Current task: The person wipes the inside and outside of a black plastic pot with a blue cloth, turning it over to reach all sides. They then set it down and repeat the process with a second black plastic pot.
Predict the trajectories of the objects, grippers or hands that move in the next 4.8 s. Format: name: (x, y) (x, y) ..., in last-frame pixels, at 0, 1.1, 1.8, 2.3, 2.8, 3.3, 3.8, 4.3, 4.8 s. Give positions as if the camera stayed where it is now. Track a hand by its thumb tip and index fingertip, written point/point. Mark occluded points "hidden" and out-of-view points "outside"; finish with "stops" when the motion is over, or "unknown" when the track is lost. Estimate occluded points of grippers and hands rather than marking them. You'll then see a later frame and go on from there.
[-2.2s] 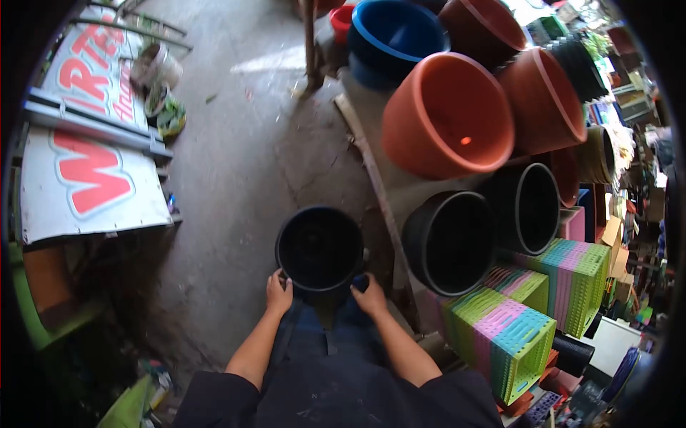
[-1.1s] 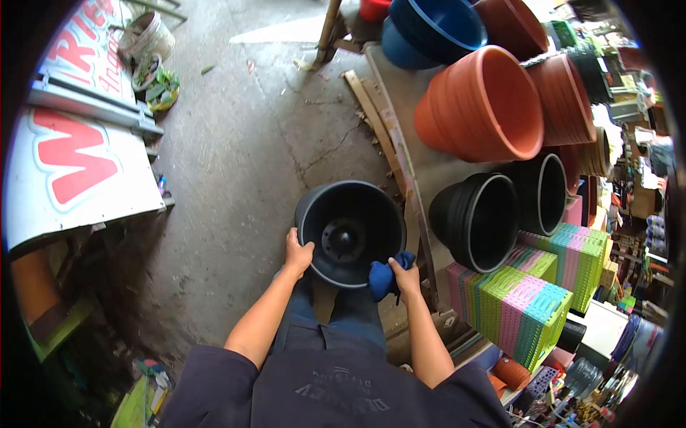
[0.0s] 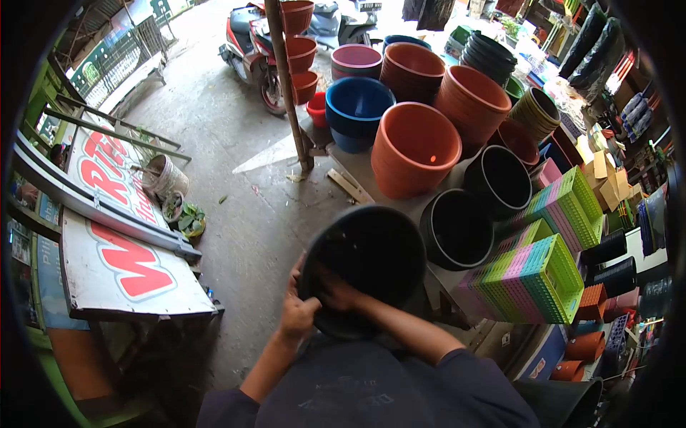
black plastic pot: (362, 272) (380, 290) (349, 287) (347, 272) (350, 263) (350, 271) (364, 273) (342, 262) (319, 236)
blue cloth: hidden (385, 262) (402, 235) (312, 326) (374, 311) (382, 276) (340, 272) (410, 205) (315, 268)
left hand: (316, 305)/(306, 265) (337, 321)/(335, 285) (308, 327)/(295, 289) (286, 287)/(295, 277) (320, 301)/(313, 276) (340, 298)/(336, 293) (323, 292)/(323, 286) (277, 275)/(293, 265) (273, 263)/(306, 254)
right hand: (321, 294)/(314, 266) (370, 265)/(353, 265) (398, 266)/(407, 227) (330, 348)/(309, 316) (388, 315)/(379, 307) (394, 302)/(383, 276) (340, 306)/(319, 270) (396, 216)/(379, 215) (310, 300)/(305, 267)

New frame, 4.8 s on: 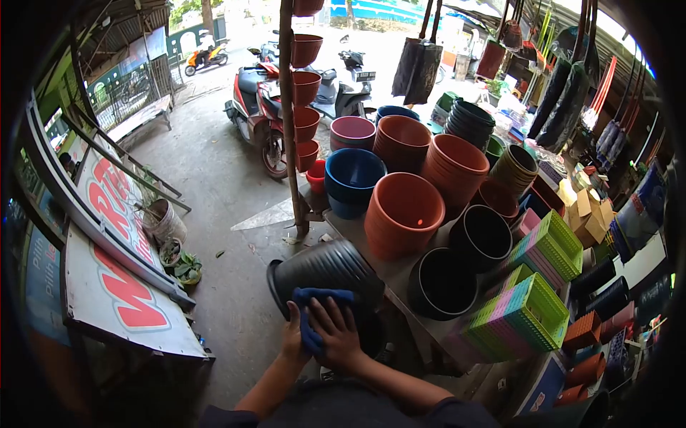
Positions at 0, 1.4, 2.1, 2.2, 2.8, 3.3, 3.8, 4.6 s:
black plastic pot: (325, 284) (347, 314) (401, 297) (410, 289) (464, 270) (448, 282) (448, 280) (443, 282)
blue cloth: (320, 310) (397, 280) (428, 313) (438, 308) (471, 313) (453, 321) (447, 324) (386, 356)
left hand: (286, 303)/(312, 299) (311, 323)/(320, 319) (383, 311)/(380, 305) (407, 313)/(405, 307) (449, 301)/(452, 300) (427, 311)/(433, 307) (428, 311)/(433, 307) (325, 354)/(312, 344)
right hand: (315, 338)/(313, 308) (398, 290)/(403, 271) (436, 309)/(443, 279) (440, 311)/(452, 277) (471, 318)/(479, 298) (456, 326)/(459, 310) (454, 330)/(454, 311) (385, 343)/(390, 338)

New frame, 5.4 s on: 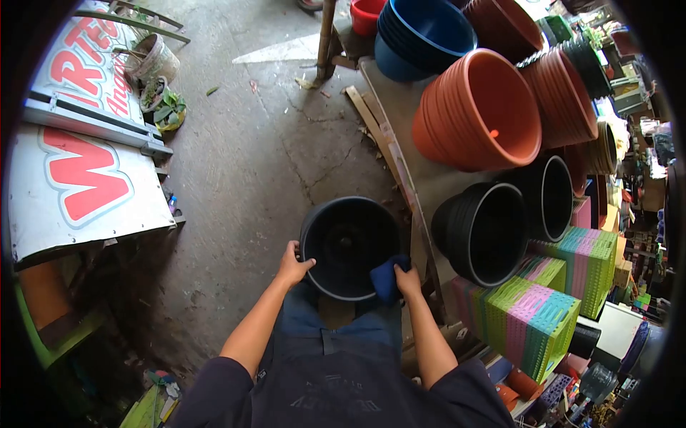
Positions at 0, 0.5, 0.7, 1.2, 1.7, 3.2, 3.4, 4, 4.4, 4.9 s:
black plastic pot: (349, 247) (367, 238) (397, 243) (448, 265) (437, 272) (446, 267) (421, 239) (406, 205) (340, 265) (370, 303)
blue cloth: (388, 277) (432, 261) (433, 207) hidden hidden (395, 189) (325, 299) (430, 298) (438, 237) (359, 278)
left hand: (310, 260)/(299, 245) (316, 280)/(292, 225) (334, 300)/(303, 248) (361, 353)/(314, 307) (344, 345)/(323, 315) (336, 307)/(343, 258) (293, 253)/(315, 231) (353, 305)/(337, 267) (353, 298)/(348, 278) (314, 339)/(306, 303)
right hand: (395, 265)/(404, 260) (436, 260)/(425, 257) (425, 218)/(414, 214) (344, 270)/(319, 232) (398, 202)/(390, 182) (376, 265)/(411, 180) (337, 343)/(330, 301) (453, 293)/(438, 280) (464, 278)/(459, 249) (346, 337)/(287, 299)

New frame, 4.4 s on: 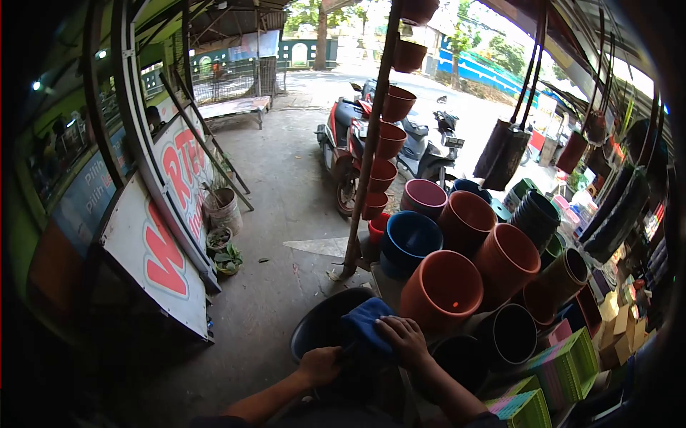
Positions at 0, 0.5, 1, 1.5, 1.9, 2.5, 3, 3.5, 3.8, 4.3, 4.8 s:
black plastic pot: (337, 340) (345, 351) (324, 334) (329, 334) (326, 353) (285, 348) (242, 335) (294, 344) (289, 330) (304, 336) (301, 334)
blue cloth: (369, 323) (341, 330) (384, 306) (330, 357) (323, 326) (357, 349) (266, 344) (314, 292) (353, 314) (323, 310) (349, 302)
left hand: (340, 360)/(339, 353) (322, 354)/(321, 348) (263, 332)/(278, 329) (296, 328)/(310, 336) (294, 350)/(299, 347) (244, 349)/(251, 346) (233, 350)/(233, 347) (254, 364)/(254, 352) (258, 347)/(259, 342) (285, 353)/(280, 346) (278, 358)/(274, 349)
right hand: (384, 344)/(376, 326) (334, 360)/(319, 331) (383, 317)/(370, 316) (319, 373)/(338, 352) (325, 355)/(314, 321) (348, 343)/(335, 341) (263, 377)/(251, 346) (320, 301)/(313, 306) (342, 318)/(334, 321) (324, 339)/(310, 307) (350, 307)/(345, 302)

